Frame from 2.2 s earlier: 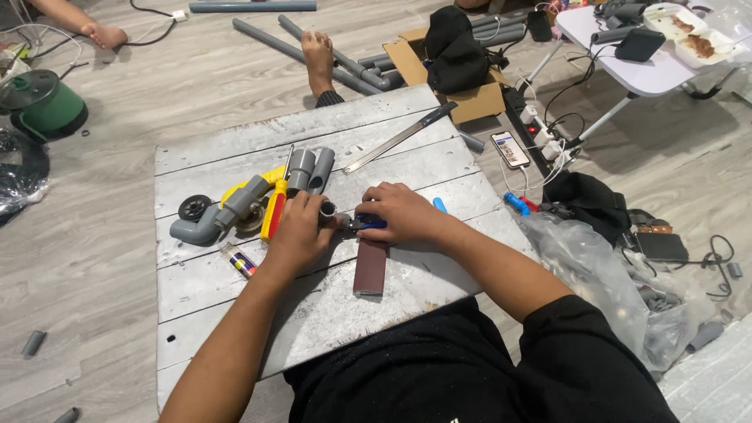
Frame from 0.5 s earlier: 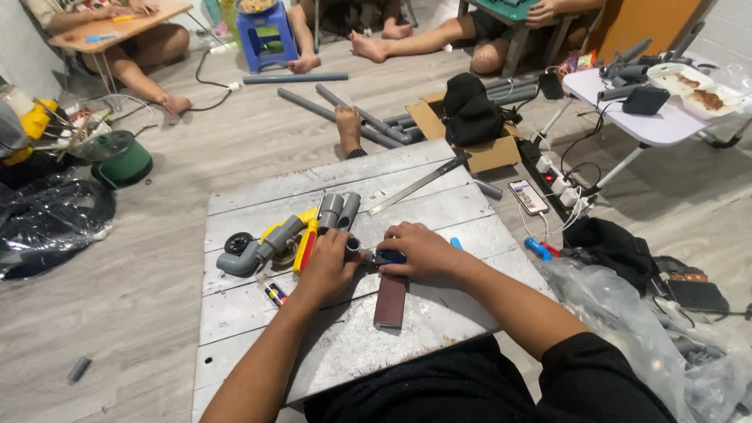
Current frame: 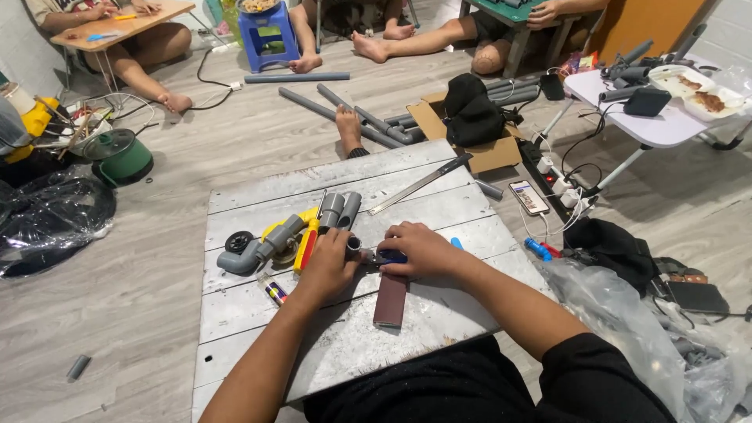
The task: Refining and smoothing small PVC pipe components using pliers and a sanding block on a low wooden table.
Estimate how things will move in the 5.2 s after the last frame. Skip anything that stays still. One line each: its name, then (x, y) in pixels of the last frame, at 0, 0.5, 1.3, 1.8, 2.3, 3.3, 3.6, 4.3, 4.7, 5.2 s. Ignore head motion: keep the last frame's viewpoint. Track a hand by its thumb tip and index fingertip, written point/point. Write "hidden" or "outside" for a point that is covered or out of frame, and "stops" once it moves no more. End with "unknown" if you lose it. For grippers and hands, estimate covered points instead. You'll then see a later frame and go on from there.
left hand: (361, 255)/(353, 239) (361, 256)/(354, 238) (361, 256)/(353, 237) (361, 256)/(354, 236) (361, 251)/(349, 236) (356, 240)/(342, 232) (353, 239)/(339, 230) (355, 241)/(341, 232) stops

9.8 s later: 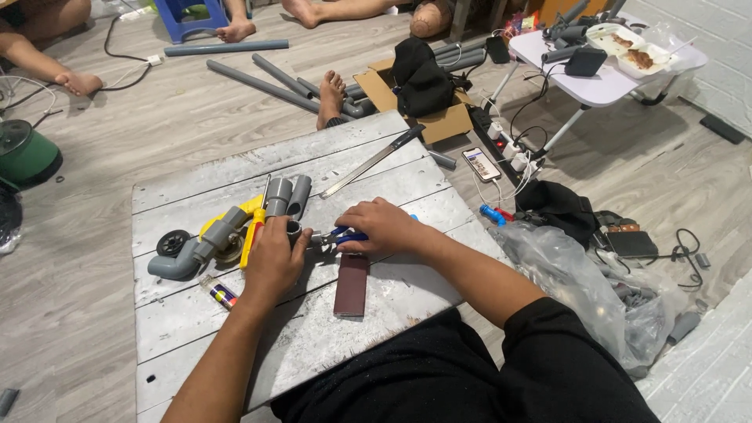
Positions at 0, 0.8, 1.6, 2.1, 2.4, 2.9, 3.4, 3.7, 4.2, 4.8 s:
left hand: (307, 228)/(291, 222) (307, 232)/(291, 222) (311, 235)/(295, 224) stops

